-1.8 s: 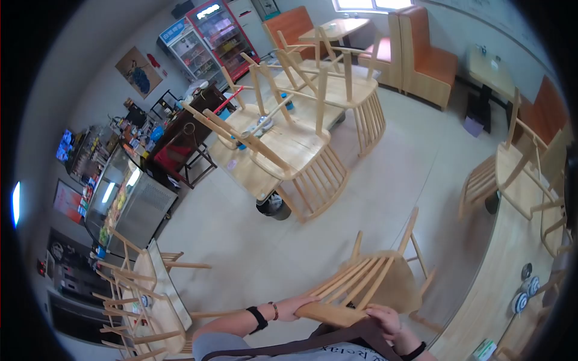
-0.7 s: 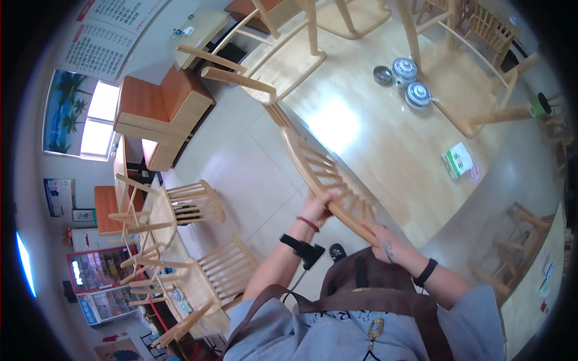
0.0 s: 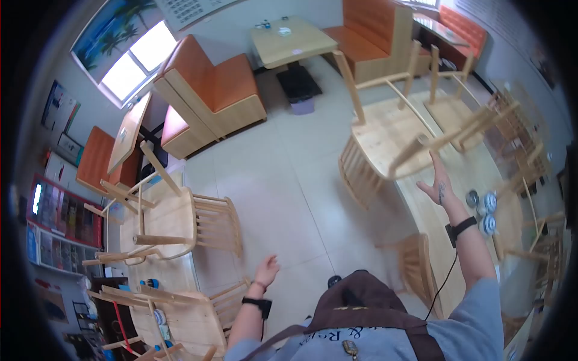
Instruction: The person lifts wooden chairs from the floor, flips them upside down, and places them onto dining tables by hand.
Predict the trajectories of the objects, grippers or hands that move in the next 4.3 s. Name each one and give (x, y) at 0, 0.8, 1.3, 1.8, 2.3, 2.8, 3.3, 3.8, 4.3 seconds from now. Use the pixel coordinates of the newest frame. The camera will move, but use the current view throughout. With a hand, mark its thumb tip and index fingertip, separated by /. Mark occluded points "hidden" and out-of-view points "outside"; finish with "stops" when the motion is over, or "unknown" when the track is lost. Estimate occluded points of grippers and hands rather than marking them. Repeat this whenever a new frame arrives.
light wooden spindle-back chair: (388, 140) (331, 180) (293, 249) (300, 258) (297, 229) (293, 207) (338, 170) (383, 181) (374, 183)
left hand: (278, 266)/(274, 256) (279, 249)/(271, 235) (284, 305)/(273, 298) (300, 291)/(292, 287) (277, 241)/(277, 245) (279, 240)/(269, 203) (373, 144)/(365, 141) (385, 157)/(385, 155) (296, 120)/(300, 116)
right hand: (423, 178)/(433, 152) (254, 150)/(261, 142) (265, 170)/(268, 166) (287, 184)/(291, 183) (274, 251)/(273, 259) (287, 245)/(285, 240) (373, 203)/(373, 195) (402, 205)/(400, 192) (378, 213)/(383, 202)

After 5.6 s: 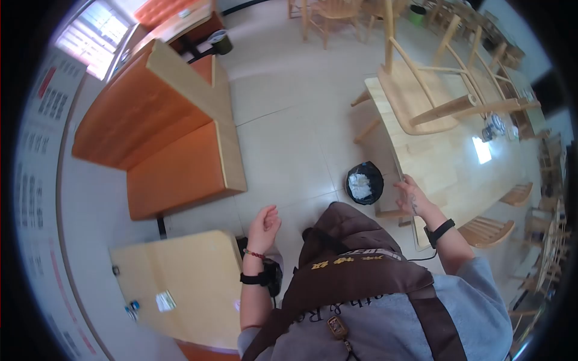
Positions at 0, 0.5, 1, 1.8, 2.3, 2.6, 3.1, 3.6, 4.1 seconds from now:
light wooden spindle-back chair: (420, 99) (420, 99) (405, 79) hidden hidden hidden (345, 20) (349, 21) (374, 32)
left hand: (278, 220)/(275, 208) (273, 109)/(272, 103) (278, 64)/(280, 63) unknown
right hand: (400, 201)/(396, 184) (386, 41)/(400, 34) (377, 16)/(382, 16) unknown

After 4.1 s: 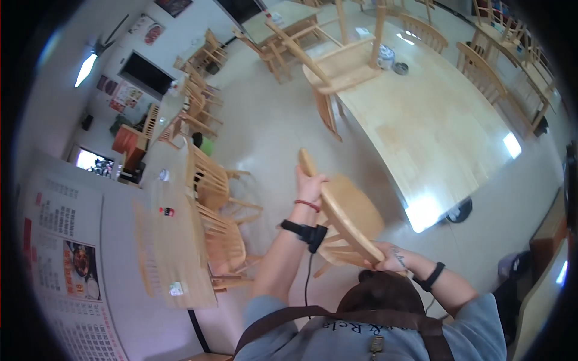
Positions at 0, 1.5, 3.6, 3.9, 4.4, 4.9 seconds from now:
light wooden spindle-back chair: (343, 217) (315, 123) stops
light wooden spindle-back chair: (343, 68) (332, 69) (271, 144) (258, 118) (270, 106) (306, 83)
left hand: (326, 177)/(310, 162) (238, 206)/(238, 207) (249, 157)/(251, 163) (224, 114)/(232, 111) (246, 88)/(242, 81) (289, 56)/(289, 50)
right hand: (372, 267)/(364, 252) (299, 62)/(301, 58) (244, 132)/(243, 135) (222, 133)/(225, 134) (249, 133)/(257, 122) (296, 89)/(295, 83)

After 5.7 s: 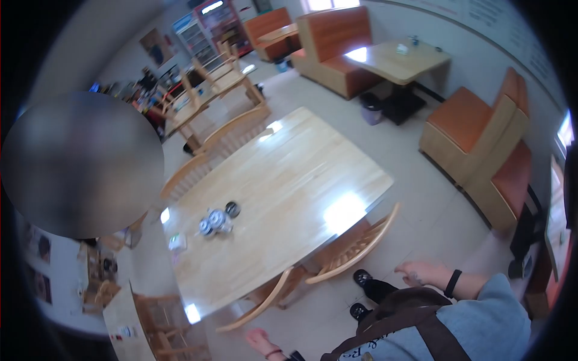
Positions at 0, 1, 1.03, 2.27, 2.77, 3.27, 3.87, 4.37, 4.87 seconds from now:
light wooden spindle-back chair: (230, 83) (230, 83) (230, 83) (230, 83) (230, 83) (228, 80) (249, 60) (277, 82) (280, 95)
left hand: (260, 329)/(252, 328) (453, 155)/(451, 150) (451, 148)/(449, 145) (308, 79)/(307, 83) (268, 74)/(263, 76) (261, 73)/(258, 77) (270, 68)/(266, 71) (287, 76)/(286, 79) (300, 75)/(301, 79)
right hand: (405, 279)/(396, 272) (479, 152)/(474, 149) (475, 146)/(471, 143) (300, 48)/(296, 50) (255, 46)/(250, 46) (235, 56)/(234, 57) (244, 34)/(243, 36) (244, 62)/(243, 66) (251, 96)/(250, 100)

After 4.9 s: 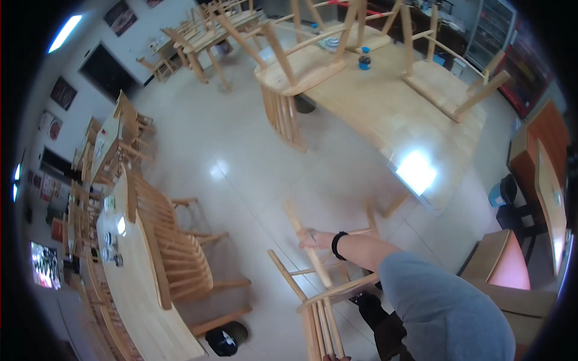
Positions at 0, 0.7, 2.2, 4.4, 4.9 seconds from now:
light wooden spindle-back chair: (330, 298) (330, 252) (355, 154) stops
light wooden spindle-back chair: (294, 74) (294, 74) (294, 74) (239, 159) (234, 134)
left hand: (345, 358)/(340, 355) (319, 339)/(296, 302) (208, 244)/(204, 239) (199, 178)/(204, 179) (199, 85)/(201, 78)
right hand: (297, 248)/(295, 241) (340, 292)/(322, 293) (314, 71)/(311, 51) (179, 145)/(175, 155) (183, 140)/(196, 145)

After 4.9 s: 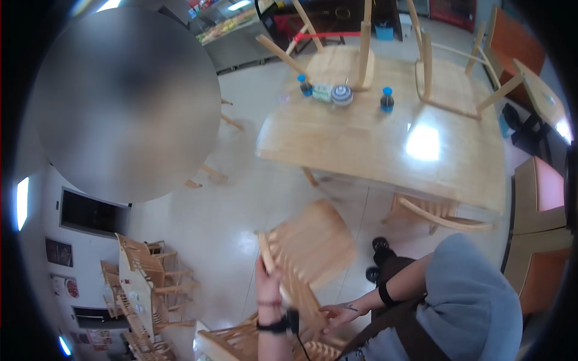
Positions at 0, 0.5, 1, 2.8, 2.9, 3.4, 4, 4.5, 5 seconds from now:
light wooden spindle-back chair: (305, 253) (328, 178) (307, 182) hidden hidden hidden hidden hidden hidden
light wooden spindle-back chair: (159, 151) (159, 151) (159, 151) (135, 179) (133, 181) (143, 212) (172, 225) (150, 208) (138, 199)
left hand: (283, 269)/(270, 253) (284, 167)/(279, 164) (268, 215)/(271, 204) (159, 222)/(158, 223) (158, 220)/(155, 221) (158, 239)/(156, 241) (166, 224)/(167, 230) (142, 215)/(147, 216) (128, 204)/(127, 206)
right hand: (325, 332)/(320, 314) (366, 216)/(356, 212) (356, 197)/(352, 192) (121, 188)/(121, 186) (120, 190)/(120, 188) (113, 197)/(114, 196) (154, 210)/(155, 209) (139, 215)/(141, 218) (136, 204)/(138, 204)

